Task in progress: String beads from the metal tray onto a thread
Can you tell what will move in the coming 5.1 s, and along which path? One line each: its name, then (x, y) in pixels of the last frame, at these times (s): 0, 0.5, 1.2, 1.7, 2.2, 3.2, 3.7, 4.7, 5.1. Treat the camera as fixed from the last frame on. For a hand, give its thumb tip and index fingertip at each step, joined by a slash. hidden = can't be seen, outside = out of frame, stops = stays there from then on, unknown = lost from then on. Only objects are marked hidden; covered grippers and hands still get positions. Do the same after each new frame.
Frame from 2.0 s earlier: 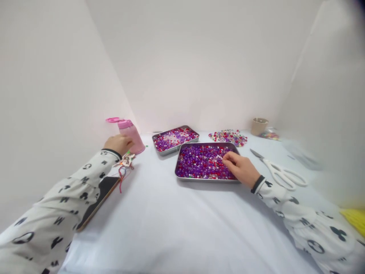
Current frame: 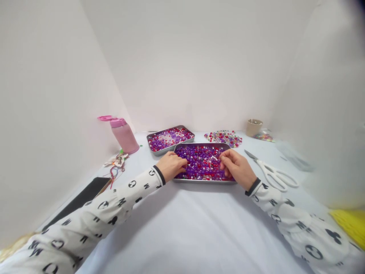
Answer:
thin clear beading thread: (210, 160) (210, 160) (208, 156) (222, 146) (210, 154) (212, 157) (212, 159) stops
left hand: (187, 170)/(186, 170) (186, 175)/(186, 180) (193, 156)/(191, 159) (177, 165)/(177, 168) (194, 159)/(196, 161) (208, 158)/(207, 157) (209, 158)/(209, 159) stops
right hand: (222, 158)/(221, 161) (215, 170)/(215, 176) (213, 154)/(213, 158) (234, 144)/(234, 147) (219, 155)/(216, 157) (216, 159)/(214, 163) (216, 162)/(215, 166) (216, 165)/(214, 169) (215, 165)/(214, 169)

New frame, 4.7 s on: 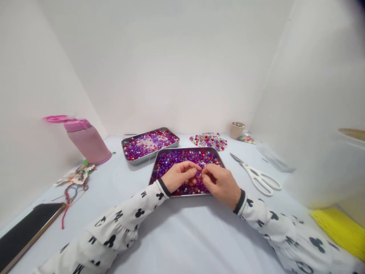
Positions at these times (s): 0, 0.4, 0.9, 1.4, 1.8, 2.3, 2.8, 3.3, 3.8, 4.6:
thin clear beading thread: (201, 170) (201, 171) (200, 171) (198, 170) (199, 171) (202, 165) (199, 168) (209, 159) (213, 156) (204, 165)
left hand: (200, 170)/(200, 170) (200, 171)/(200, 171) (200, 172)/(198, 171) (201, 172)/(195, 173) (199, 166)/(193, 170) (197, 163)/(192, 167) (200, 167)/(196, 170) (203, 188)/(203, 185) (193, 180)/(197, 180) (196, 165)/(196, 163)
right hand: (206, 176)/(205, 181) (206, 176)/(205, 181) (204, 175)/(202, 178) (202, 177)/(198, 174) (206, 176)/(203, 176) (216, 160)/(210, 165) (204, 174)/(199, 171) (216, 158)/(213, 158) (217, 158)/(215, 161) (210, 167)/(207, 171)

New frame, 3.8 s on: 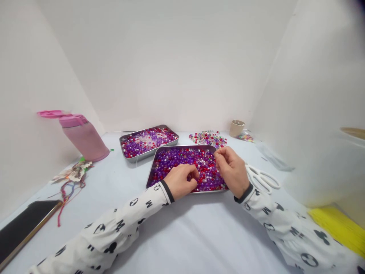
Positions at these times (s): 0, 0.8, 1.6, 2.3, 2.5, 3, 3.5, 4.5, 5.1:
thin clear beading thread: (212, 155) (203, 163) (201, 169) (201, 170) (202, 170) (201, 173) (199, 174) (201, 170) (202, 171)
small red bead: hidden (195, 161) (198, 167) (199, 169) (199, 170) (200, 174) (197, 175) (197, 167) (198, 171)
left hand: (192, 178)/(196, 178) (196, 163)/(195, 161) (199, 170)/(198, 166) (199, 172)/(198, 168) (199, 173)/(198, 169) (201, 177)/(200, 176) (195, 178)/(199, 180) (198, 168)/(200, 168) (201, 174)/(201, 170)
right hand: (216, 156)/(214, 159) (209, 166)/(206, 169) (206, 173)/(204, 176) (206, 175)/(203, 178) (206, 175)/(203, 178) (205, 176)/(202, 178) (203, 177)/(199, 180) (206, 175)/(202, 176) (205, 175)/(202, 177)

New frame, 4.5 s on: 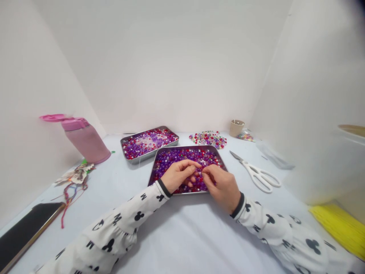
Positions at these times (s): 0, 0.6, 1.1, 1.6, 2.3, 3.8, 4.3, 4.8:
thin clear beading thread: (202, 170) (202, 171) (202, 171) (202, 172) (200, 169) (200, 167) (203, 161) (199, 158)
left hand: (199, 168)/(200, 168) (202, 174)/(202, 170) (203, 176)/(201, 171) (203, 175)/(200, 171) (203, 176)/(198, 170) (198, 164)/(194, 170) (197, 163)/(194, 169) (187, 160)/(187, 163)
right hand: (206, 175)/(202, 176) (206, 175)/(203, 177) (206, 176)/(203, 178) (205, 176)/(202, 178) (205, 176)/(200, 170) (211, 172)/(208, 173) (216, 158)/(210, 159) (216, 157)/(212, 159)

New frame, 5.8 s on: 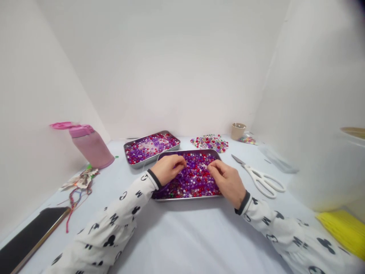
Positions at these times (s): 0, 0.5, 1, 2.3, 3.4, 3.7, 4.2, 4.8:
thin clear beading thread: (206, 166) (207, 165) (207, 166) (204, 175) stops
small shiny bead: hidden hidden (203, 169) (201, 174) stops
left hand: (184, 167)/(187, 168) (194, 165)/(194, 165) (204, 173)/(202, 169) (203, 177)/(203, 175) (201, 176)/(201, 174) (203, 178)/(203, 177) (202, 177)/(201, 175) (202, 177)/(203, 173)
right hand: (211, 167)/(210, 174) (213, 167)/(209, 171) (214, 167)/(209, 170) (208, 179)/(205, 183) stops

